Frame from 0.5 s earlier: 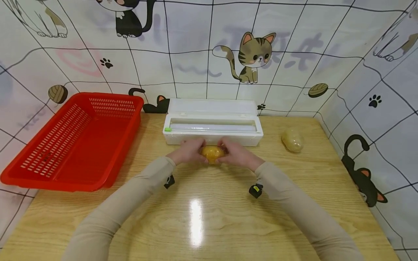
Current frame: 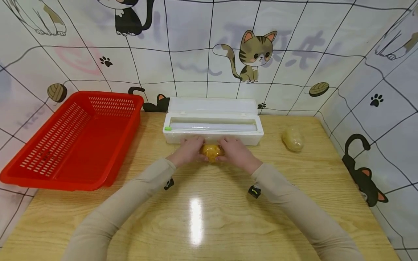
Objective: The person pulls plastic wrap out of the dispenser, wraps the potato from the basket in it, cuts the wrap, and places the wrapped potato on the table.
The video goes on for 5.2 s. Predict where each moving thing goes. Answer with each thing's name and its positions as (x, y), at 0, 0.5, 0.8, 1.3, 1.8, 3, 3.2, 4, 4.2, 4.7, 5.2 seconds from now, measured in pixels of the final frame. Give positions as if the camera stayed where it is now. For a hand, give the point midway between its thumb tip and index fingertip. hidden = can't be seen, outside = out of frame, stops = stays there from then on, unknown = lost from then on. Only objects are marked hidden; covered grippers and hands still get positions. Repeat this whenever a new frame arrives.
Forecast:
green slide cutter: (168, 128) (168, 128) (168, 128) (168, 128) (168, 128) hidden hidden hidden hidden (257, 130) (257, 129)
left hand: (209, 152) (208, 150) (208, 151) (198, 140) (174, 128) (175, 130) (176, 131) (173, 127) stops
right hand: (219, 151) (220, 153) (219, 152) (223, 147) (204, 141) (174, 132) (177, 131) (257, 130) (259, 130) (255, 132) (243, 134)

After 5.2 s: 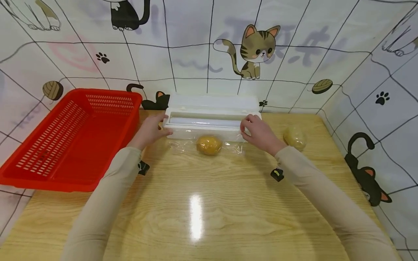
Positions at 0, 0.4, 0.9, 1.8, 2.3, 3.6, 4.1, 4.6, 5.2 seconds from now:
left hand: (172, 125) (173, 131) (180, 140) (196, 136) (202, 137) (199, 145) (194, 149) (192, 151) (202, 145)
right hand: (245, 133) (243, 140) (236, 145) (227, 138) (225, 142) (223, 145) (225, 151) (229, 152) (223, 149)

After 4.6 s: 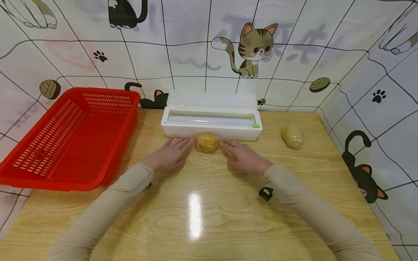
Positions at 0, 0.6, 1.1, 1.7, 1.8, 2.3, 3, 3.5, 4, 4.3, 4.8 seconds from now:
orange-brown potato: (207, 142) (208, 142) (211, 148) (213, 149) (212, 149) (213, 151) (213, 150) (213, 151) (215, 155) stops
clear plastic wrap sheet: (207, 142) (208, 142) (213, 148) (215, 151) (214, 151) (218, 153) (214, 150) (215, 151) (220, 157) (221, 159) (222, 159)
left hand: (191, 150) (200, 144) (213, 144) (216, 146) (216, 146) (217, 148) (218, 146) (218, 148) (219, 151) (220, 156) (221, 157)
right hand: (227, 150) (221, 147) (227, 154) (230, 159) (229, 160) (228, 160) (229, 157) (228, 159) (230, 162) (231, 158) (233, 162)

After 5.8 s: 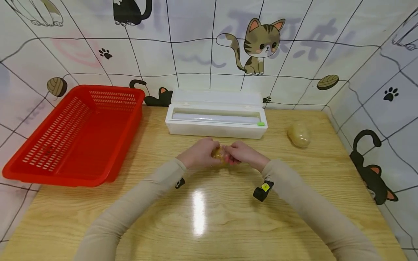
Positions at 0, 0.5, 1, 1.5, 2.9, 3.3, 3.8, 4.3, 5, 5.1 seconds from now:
orange-brown potato: (218, 154) (216, 156) (214, 156) (212, 155) (221, 155) (220, 156) (222, 156) (223, 158) (227, 165) (229, 166)
clear plastic wrap sheet: (219, 154) (212, 162) (214, 163) (215, 161) (221, 156) (222, 159) (228, 161) (230, 163) stops
left hand: (222, 156) (220, 154) (217, 151) (212, 149) (225, 146) (224, 147) (224, 148) (229, 154) (233, 166) (232, 165)
right hand: (228, 154) (225, 148) (219, 152) (217, 152) (230, 163) (233, 169) (234, 163) (235, 162) stops

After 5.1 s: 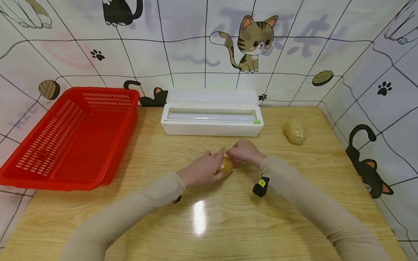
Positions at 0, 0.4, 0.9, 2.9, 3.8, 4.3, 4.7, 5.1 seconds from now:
orange-brown potato: (225, 165) (225, 165) (227, 162) (224, 154) (219, 154) (213, 154) stops
clear plastic wrap sheet: (226, 164) (225, 165) (226, 163) (224, 153) (220, 154) (213, 153) stops
left hand: (228, 164) (227, 169) (231, 165) (225, 151) (217, 150) (211, 157) stops

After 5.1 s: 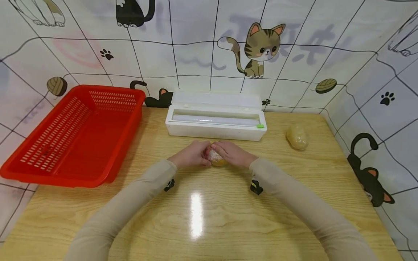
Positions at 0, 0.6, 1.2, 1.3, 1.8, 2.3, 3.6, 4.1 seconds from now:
orange-brown potato: (217, 157) (218, 156) (218, 156) (218, 156) (219, 155) (225, 156) (227, 151) (228, 152)
clear plastic wrap sheet: (216, 156) (217, 155) (217, 155) (217, 155) (218, 154) (224, 154) (227, 150) (228, 151)
left hand: (212, 160) (215, 159) (219, 159) (218, 159) (218, 156) (224, 151) (227, 150) (229, 150)
right hand: (213, 147) (215, 145) (216, 145) (217, 145) (219, 143) (222, 138) (234, 156) (231, 153)

